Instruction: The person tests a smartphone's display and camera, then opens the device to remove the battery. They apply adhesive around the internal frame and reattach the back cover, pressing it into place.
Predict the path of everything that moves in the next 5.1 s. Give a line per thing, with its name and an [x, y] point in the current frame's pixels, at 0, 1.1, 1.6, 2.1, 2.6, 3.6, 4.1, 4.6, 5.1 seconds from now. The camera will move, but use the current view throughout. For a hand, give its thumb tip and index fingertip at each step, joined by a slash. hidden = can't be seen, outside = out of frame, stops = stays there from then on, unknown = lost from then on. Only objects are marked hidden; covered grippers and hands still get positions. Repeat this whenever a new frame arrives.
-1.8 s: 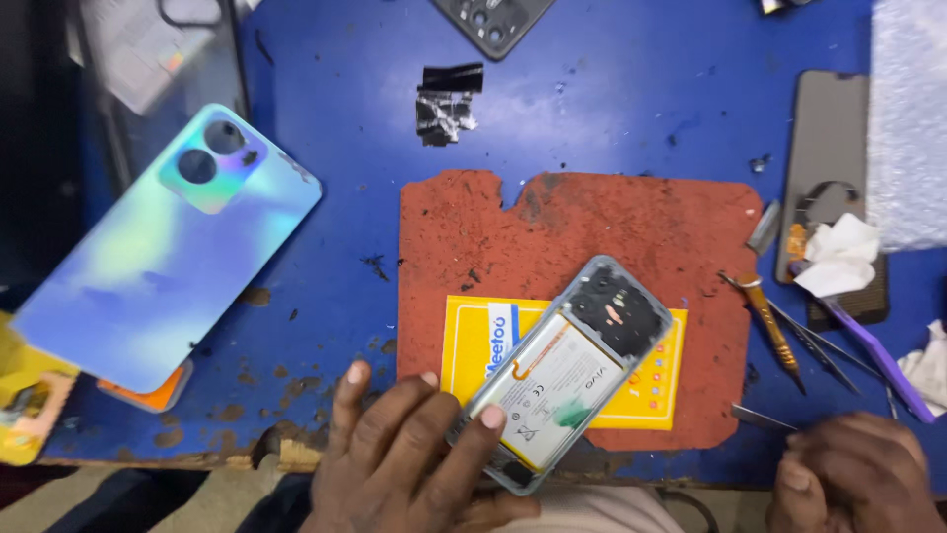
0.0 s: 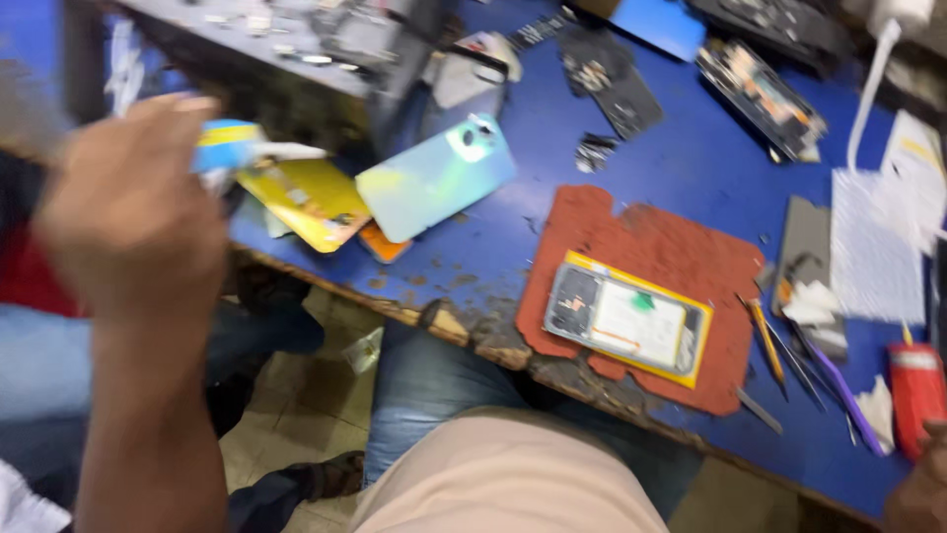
blue and white glue tube: [225, 147] [606, 394] [628, 401] [637, 401] [645, 400] [690, 368] [749, 314] [637, 285] [622, 283]
small white glue cap with pin: [300, 151] [582, 461] [601, 465] [622, 470] [644, 476] [622, 354] hidden hidden hidden
left hand: [206, 161]/[213, 136] [601, 407]/[609, 363] [624, 404]/[638, 372] [655, 391]/[646, 361] [661, 392]/[650, 354] [632, 372]/[623, 343] [617, 379]/[618, 375] [657, 374]/[645, 360] [649, 367]/[640, 357]
right hand: [864, 447]/[915, 411] [600, 418]/[636, 329] [704, 371]/[706, 303] [834, 350]/[817, 318] [654, 398]/[669, 362] [699, 372]/[718, 370] [730, 314]/[765, 305] [653, 282]/[647, 269] [634, 280]/[631, 266]

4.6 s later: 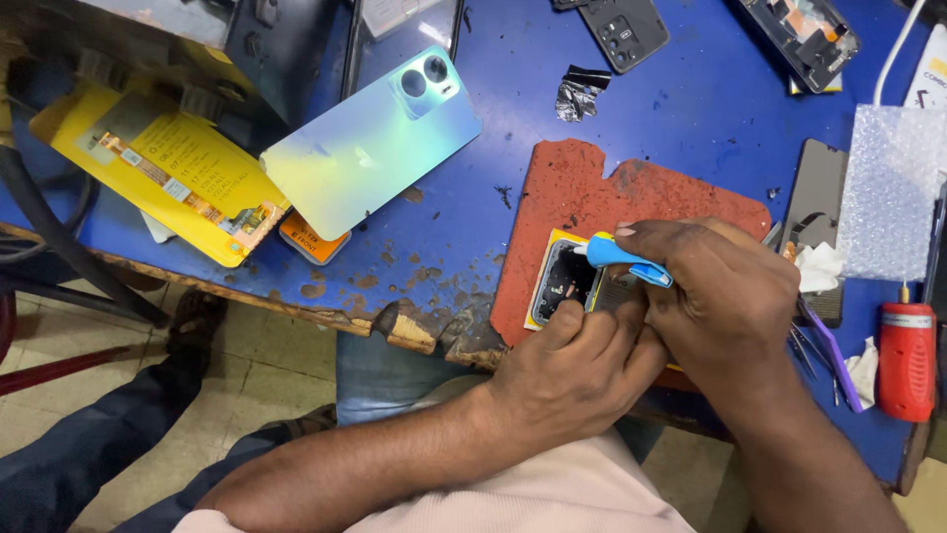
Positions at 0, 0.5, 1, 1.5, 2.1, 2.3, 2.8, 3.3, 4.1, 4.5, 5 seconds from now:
blue and white glue tube: [623, 258] [604, 255] [609, 252] [619, 250] [641, 261] [647, 262] [661, 266] [679, 273] [709, 283] [723, 287] [748, 295]
left hand: [641, 359]/[628, 342] [632, 350]/[621, 338] [628, 348]/[619, 338] [630, 350]/[627, 334] [631, 348]/[620, 341] [630, 349]/[618, 344] [630, 348]/[617, 341] [631, 346]/[615, 336] [629, 345]/[617, 333] [624, 342]/[614, 333] [619, 340]/[609, 336]
right hand: [641, 251]/[637, 240] [618, 249]/[617, 235] [621, 241]/[624, 236] [624, 241]/[631, 236] [651, 248]/[658, 249] [662, 257]/[668, 257] [679, 263]/[678, 257] [697, 266]/[699, 269] [735, 278]/[728, 274] [752, 284]/[742, 277] [759, 285]/[765, 284]

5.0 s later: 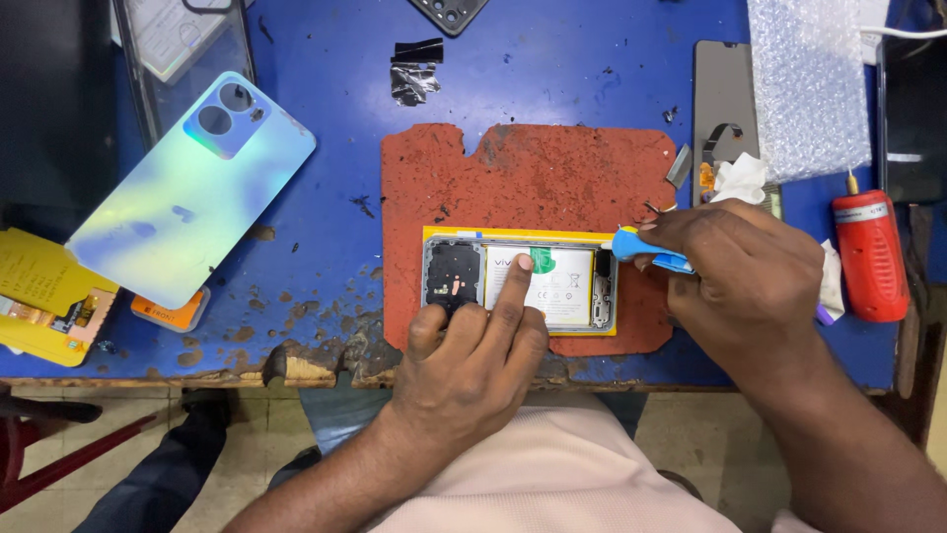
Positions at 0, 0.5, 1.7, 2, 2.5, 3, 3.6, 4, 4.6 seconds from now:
blue and white glue tube: [648, 250] [663, 255] [666, 298] [668, 311] [664, 326] [650, 332] [621, 331] [606, 333] [575, 329]
small white glue cap with pin: hidden hidden hidden hidden hidden hidden hidden [382, 311] [251, 289]
left hand: [526, 327]/[517, 323] [525, 322]/[515, 321] [523, 323]/[517, 313] [524, 320]/[517, 313] [522, 321]/[515, 314] [521, 321]/[514, 314] [516, 331]/[510, 314] [397, 305]/[373, 287] [274, 281]/[255, 272]
right hand: [662, 234]/[659, 236] [682, 244]/[676, 242] [689, 294]/[678, 286] [689, 300]/[681, 296] [679, 314]/[674, 313] [671, 324]/[658, 312] [650, 333]/[627, 310] [638, 333]/[612, 313] [598, 329]/[577, 308]

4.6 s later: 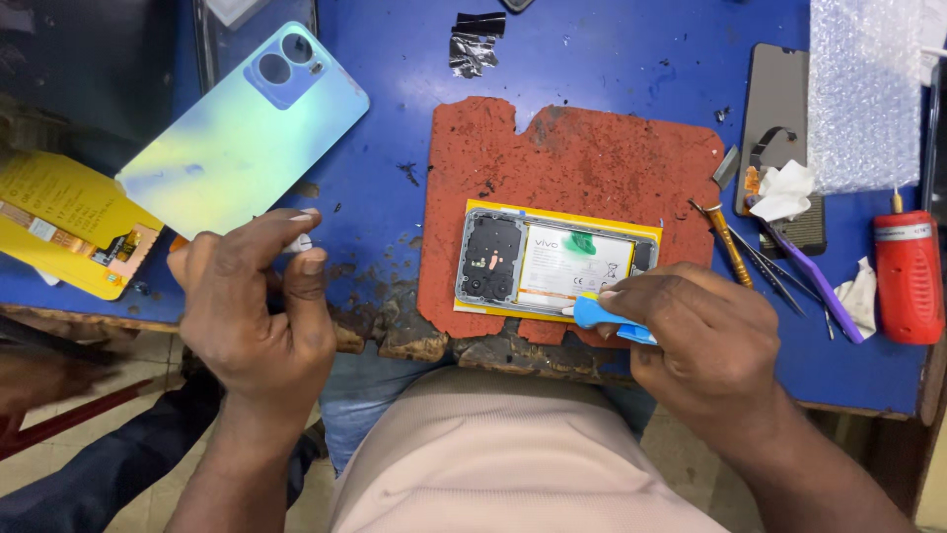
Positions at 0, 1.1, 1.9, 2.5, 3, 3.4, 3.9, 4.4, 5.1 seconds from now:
blue and white glue tube: [611, 317] [543, 305] [501, 296] [490, 281] [491, 258] [492, 240] [494, 219] [493, 204] [568, 218]
small white glue cap with pin: [299, 243] [303, 250] [303, 254] [301, 258] [300, 258] [299, 255] [302, 251] [305, 252] [371, 254]
left hand: [321, 237]/[304, 226] [327, 247]/[301, 228] [321, 249]/[297, 232] [319, 254]/[297, 237] [317, 253]/[296, 239] [317, 252]/[296, 235] [319, 247]/[298, 233] [322, 247]/[299, 227] [322, 252]/[286, 245]
right hand: [633, 320]/[616, 294] [573, 304]/[546, 281] [534, 295]/[498, 274] [519, 282]/[487, 257] [526, 259]/[493, 231] [517, 241]/[494, 218] [525, 216]/[496, 196] [522, 195]/[497, 183] [588, 207]/[583, 207]

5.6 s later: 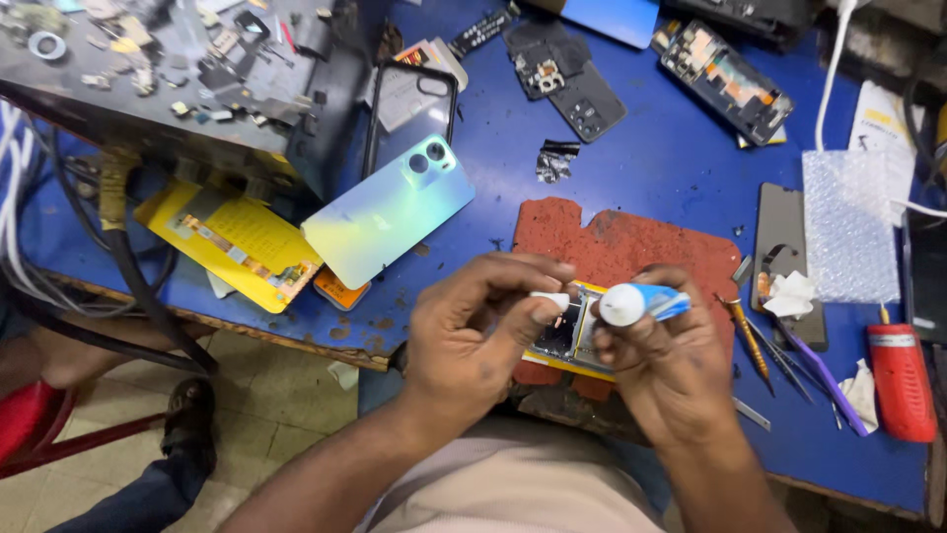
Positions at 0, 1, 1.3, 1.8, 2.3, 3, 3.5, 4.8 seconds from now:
blue and white glue tube: [641, 303] [620, 304] [648, 312] [564, 276] [490, 251] [486, 239] [486, 240] [475, 253]
small white glue cap with pin: [550, 303] [571, 305] [576, 305] [481, 306] hidden hidden hidden [421, 284]
lavender-blue phone back cover: [607, 19] [607, 19] [607, 19] [607, 19] [607, 19] [607, 19] outside [707, 275]
left hand: [545, 303]/[546, 285] [563, 315]/[563, 299] [568, 314]/[562, 301] [540, 328]/[528, 279] [474, 286]/[451, 248] [462, 274]/[441, 232] [455, 276]/[439, 240] [329, 424]/[323, 419]
right hand: [648, 319]/[647, 286] [623, 321]/[622, 288] [621, 331]/[655, 302] [580, 293]/[571, 240] outside outside [589, 14]/outside [786, 331]/[731, 305]

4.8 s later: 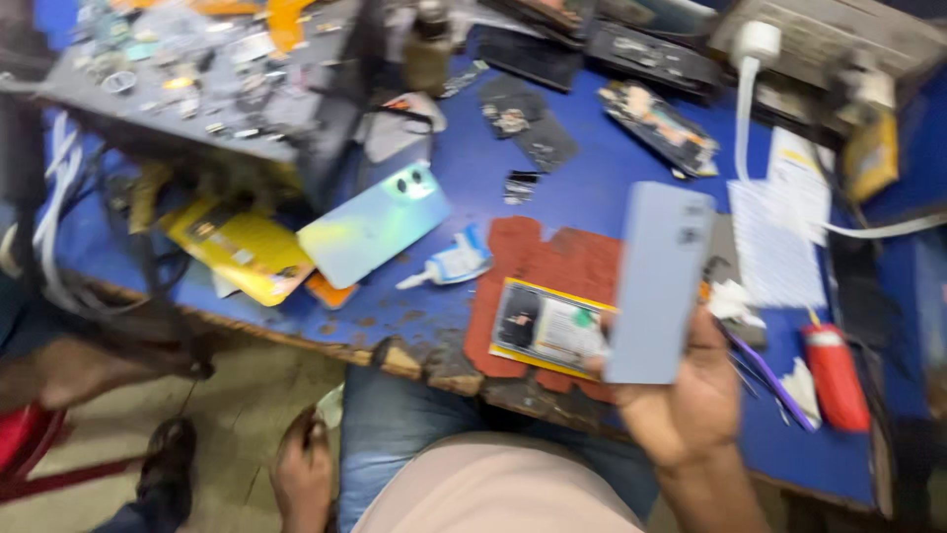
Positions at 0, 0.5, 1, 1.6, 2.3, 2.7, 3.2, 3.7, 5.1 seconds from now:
lavender-blue phone back cover: [658, 283] [615, 356] [600, 455] [708, 352] [562, 336] [563, 342] stops
left hand: [323, 429]/[317, 425] [420, 482]/[414, 430] [593, 478]/[586, 471] [335, 464]/[319, 462] [445, 398]/[458, 374] [479, 345]/[497, 314] [502, 340]/[523, 296] [503, 342]/[523, 292] [497, 327]/[502, 297]
right hand: [712, 315]/[665, 292] [724, 420]/[633, 377] [681, 498]/[606, 473] [713, 431]/[721, 351] [585, 382]/[559, 336] [584, 384]/[556, 338] [580, 384]/[555, 336] [578, 375]/[555, 338] [574, 379]/[550, 346]

